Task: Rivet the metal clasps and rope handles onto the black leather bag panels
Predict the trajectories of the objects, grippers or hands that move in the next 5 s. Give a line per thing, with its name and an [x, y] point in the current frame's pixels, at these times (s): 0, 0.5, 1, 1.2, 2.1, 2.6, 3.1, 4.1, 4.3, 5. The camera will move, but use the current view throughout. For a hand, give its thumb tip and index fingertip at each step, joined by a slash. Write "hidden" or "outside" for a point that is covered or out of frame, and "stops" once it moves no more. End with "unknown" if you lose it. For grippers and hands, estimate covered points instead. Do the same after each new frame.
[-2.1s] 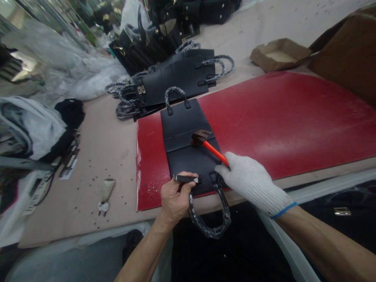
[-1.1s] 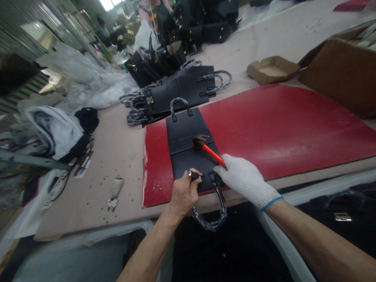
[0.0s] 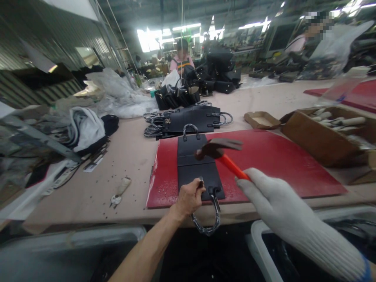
claw hammer with orange and black handle: [247, 179] [283, 169] [244, 195] [238, 178] [233, 172] stops
flat metal slot punch: [201, 183] [201, 182] [202, 186] [201, 183] [197, 178] [141, 168] [145, 174] [140, 180] stops
thin round metal hole punch: hidden hidden hidden hidden hidden hidden hidden [150, 168] [182, 176] [194, 181]
left hand: [201, 187]/[203, 185] [201, 188]/[204, 186] [201, 188]/[204, 186] [201, 187]/[204, 186] [198, 180]/[198, 180] [145, 173]/[144, 175] [142, 180]/[141, 180] [154, 168]/[152, 165] [184, 174]/[180, 172] [195, 181]/[196, 182]
right hand: [240, 178]/[247, 191] [249, 178]/[249, 185] [238, 193]/[241, 200] [232, 180]/[237, 188] [206, 187]/[202, 172] [208, 189]/[202, 173] [207, 186]/[202, 173] [207, 194]/[201, 175] stops

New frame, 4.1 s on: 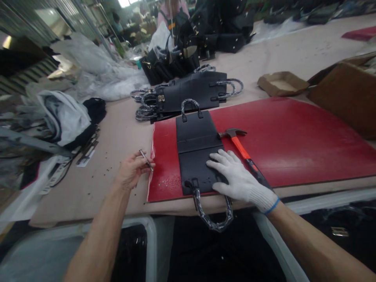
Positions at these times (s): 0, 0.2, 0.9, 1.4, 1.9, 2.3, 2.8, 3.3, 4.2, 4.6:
claw hammer with orange and black handle: [247, 157] [247, 157] [247, 157] [247, 157] [248, 160] [252, 163] [269, 185] [297, 181] [258, 168] [258, 168]
thin round metal hole punch: [146, 160] [184, 168] [202, 172] [205, 174] [205, 175] [206, 176] [206, 178] [206, 176] [203, 175] [145, 151]
left hand: [150, 160]/[148, 156] [186, 166]/[181, 162] [201, 172]/[202, 173] [202, 176]/[207, 177] [204, 177]/[209, 178] [205, 177]/[209, 180] [205, 178]/[209, 181] [205, 178]/[210, 181] [208, 179]/[211, 184] [150, 151]/[152, 157]
right hand: [216, 184]/[207, 164] [216, 185]/[207, 164] [215, 184]/[207, 164] [216, 182]/[208, 165] [247, 170]/[247, 159] [243, 159]/[246, 163] [259, 185]/[268, 196] [265, 191]/[263, 193] [215, 183]/[210, 166] [215, 180]/[210, 165]

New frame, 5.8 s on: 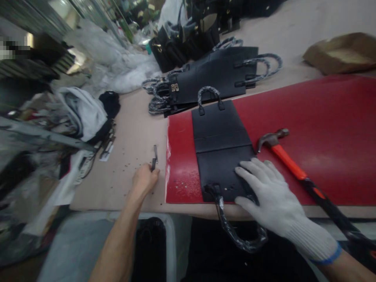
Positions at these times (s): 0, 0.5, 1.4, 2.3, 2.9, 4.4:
flat metal slot punch: [153, 165] [152, 168] [207, 198] [229, 195] [221, 190] [228, 192]
left hand: [156, 169]/[152, 170] [154, 173]/[152, 172] [204, 184]/[196, 177] [210, 185]/[203, 176] [210, 177]/[201, 176] [219, 187]/[216, 183]

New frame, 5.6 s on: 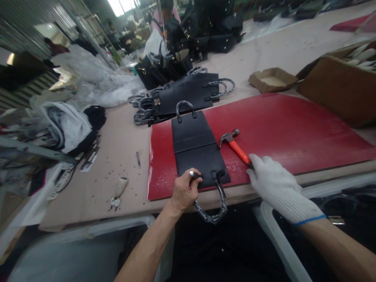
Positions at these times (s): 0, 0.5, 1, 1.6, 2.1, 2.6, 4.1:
claw hammer with orange and black handle: [250, 163] [259, 161] [257, 185] [255, 164] [249, 160] stops
flat metal slot punch: [194, 175] [197, 173] [198, 173] [197, 171] [196, 173] [166, 161] [131, 173]
left hand: [198, 176]/[200, 174] [198, 177]/[201, 175] [198, 176]/[201, 174] [199, 176]/[201, 175] [198, 176]/[201, 173] [179, 165]/[180, 163] [136, 172]/[136, 174]
right hand: [249, 167]/[252, 160] [251, 163]/[244, 169] [244, 188]/[246, 191] [248, 168]/[253, 176] [217, 171]/[215, 159] [212, 176]/[208, 161] [212, 173]/[208, 160]

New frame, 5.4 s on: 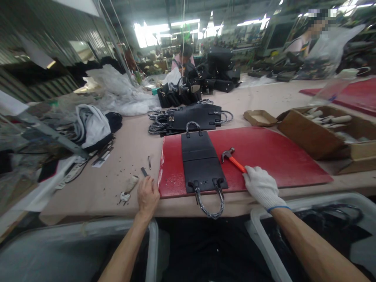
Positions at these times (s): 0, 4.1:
claw hammer with orange and black handle: [245, 171] [253, 168]
right hand: [246, 172]/[247, 169] [153, 220]/[147, 212]

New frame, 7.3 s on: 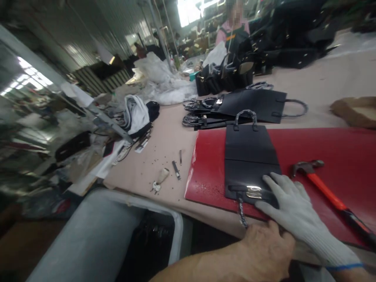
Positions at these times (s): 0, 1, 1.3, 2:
tape-wrapped pronged punch: [160, 180] [160, 180] [161, 170] [210, 182]
left hand: [289, 263]/[284, 239] [163, 182]/[161, 180] [170, 171]/[164, 172] [218, 187]/[218, 180]
right hand: [258, 196]/[263, 177] [257, 202]/[261, 178] [257, 205]/[260, 177] [258, 208]/[260, 178]

